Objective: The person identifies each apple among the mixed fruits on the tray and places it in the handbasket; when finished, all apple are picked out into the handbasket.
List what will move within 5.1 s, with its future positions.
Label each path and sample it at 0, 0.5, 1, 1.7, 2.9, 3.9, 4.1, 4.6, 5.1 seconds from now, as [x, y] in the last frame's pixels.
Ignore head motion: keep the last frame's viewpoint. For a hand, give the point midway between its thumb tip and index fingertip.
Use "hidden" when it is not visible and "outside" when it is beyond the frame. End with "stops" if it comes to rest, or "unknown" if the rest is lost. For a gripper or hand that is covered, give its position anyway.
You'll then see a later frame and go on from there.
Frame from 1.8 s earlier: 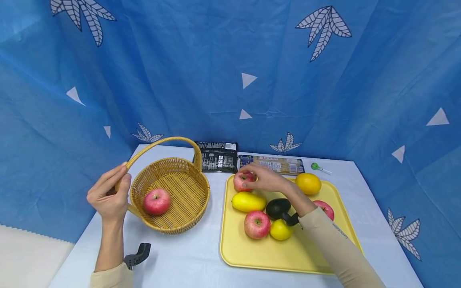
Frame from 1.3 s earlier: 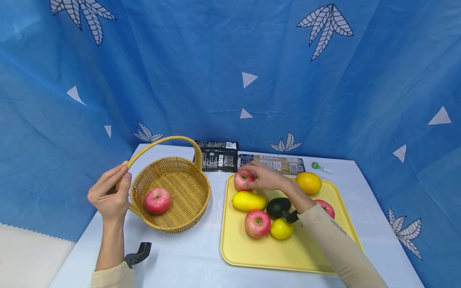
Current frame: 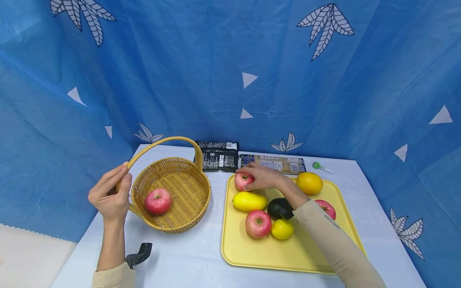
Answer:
red apple: [244, 181] [244, 181] [244, 182] [244, 182] [243, 182] [238, 182] [237, 182] [234, 183] [231, 184]
right hand: [240, 182] [239, 181] [238, 182] [238, 182] [237, 182] [231, 183] [230, 184] [227, 185] [224, 185]

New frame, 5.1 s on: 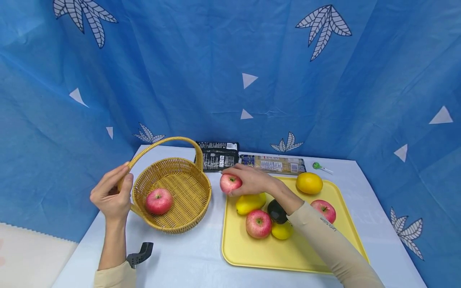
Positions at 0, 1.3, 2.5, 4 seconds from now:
red apple: [231, 184] [222, 184] [209, 183] [202, 184]
right hand: [224, 185] [215, 185] [202, 185] [193, 186]

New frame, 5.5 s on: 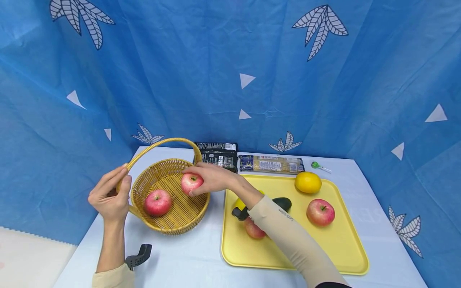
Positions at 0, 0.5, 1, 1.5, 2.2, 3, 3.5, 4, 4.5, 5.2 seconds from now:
red apple: [192, 184] [188, 184] [184, 184] [179, 186] stops
right hand: [184, 185] [179, 185] [175, 185] [171, 187] [171, 189] [168, 190] [169, 189] [169, 188] [170, 184] [170, 182]

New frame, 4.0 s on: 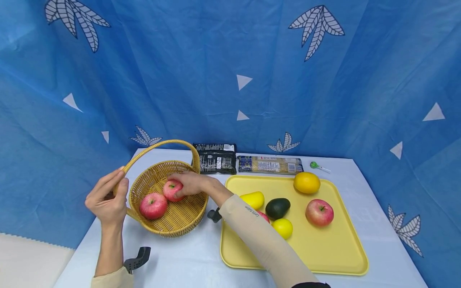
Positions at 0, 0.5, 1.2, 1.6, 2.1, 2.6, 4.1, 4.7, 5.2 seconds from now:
right hand: [167, 190] [168, 186] [168, 184] [174, 183] [195, 185] [215, 183] [253, 202] [254, 215] [255, 221]

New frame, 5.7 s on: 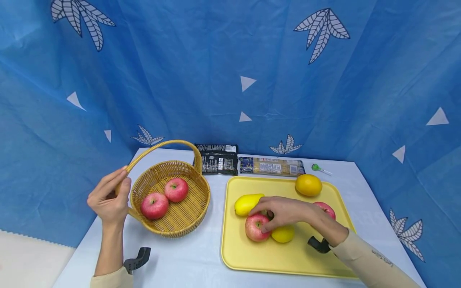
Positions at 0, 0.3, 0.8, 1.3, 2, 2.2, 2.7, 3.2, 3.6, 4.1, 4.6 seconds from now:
right hand: [256, 226] [254, 229] [253, 233] [253, 234] [251, 235] [251, 235] [250, 233] [249, 234] stops

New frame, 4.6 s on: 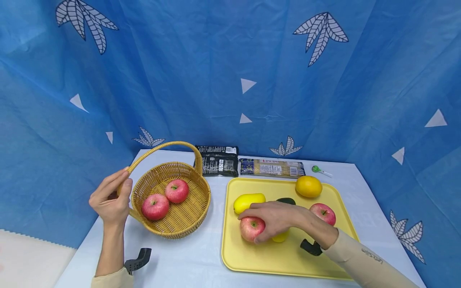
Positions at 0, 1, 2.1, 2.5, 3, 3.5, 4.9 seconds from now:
red apple: [253, 228] [245, 225] [240, 223] [236, 222] [228, 220] [220, 216] [198, 206]
right hand: [246, 233] [238, 229] [232, 228] [228, 229] [219, 226] [211, 222] [189, 210]

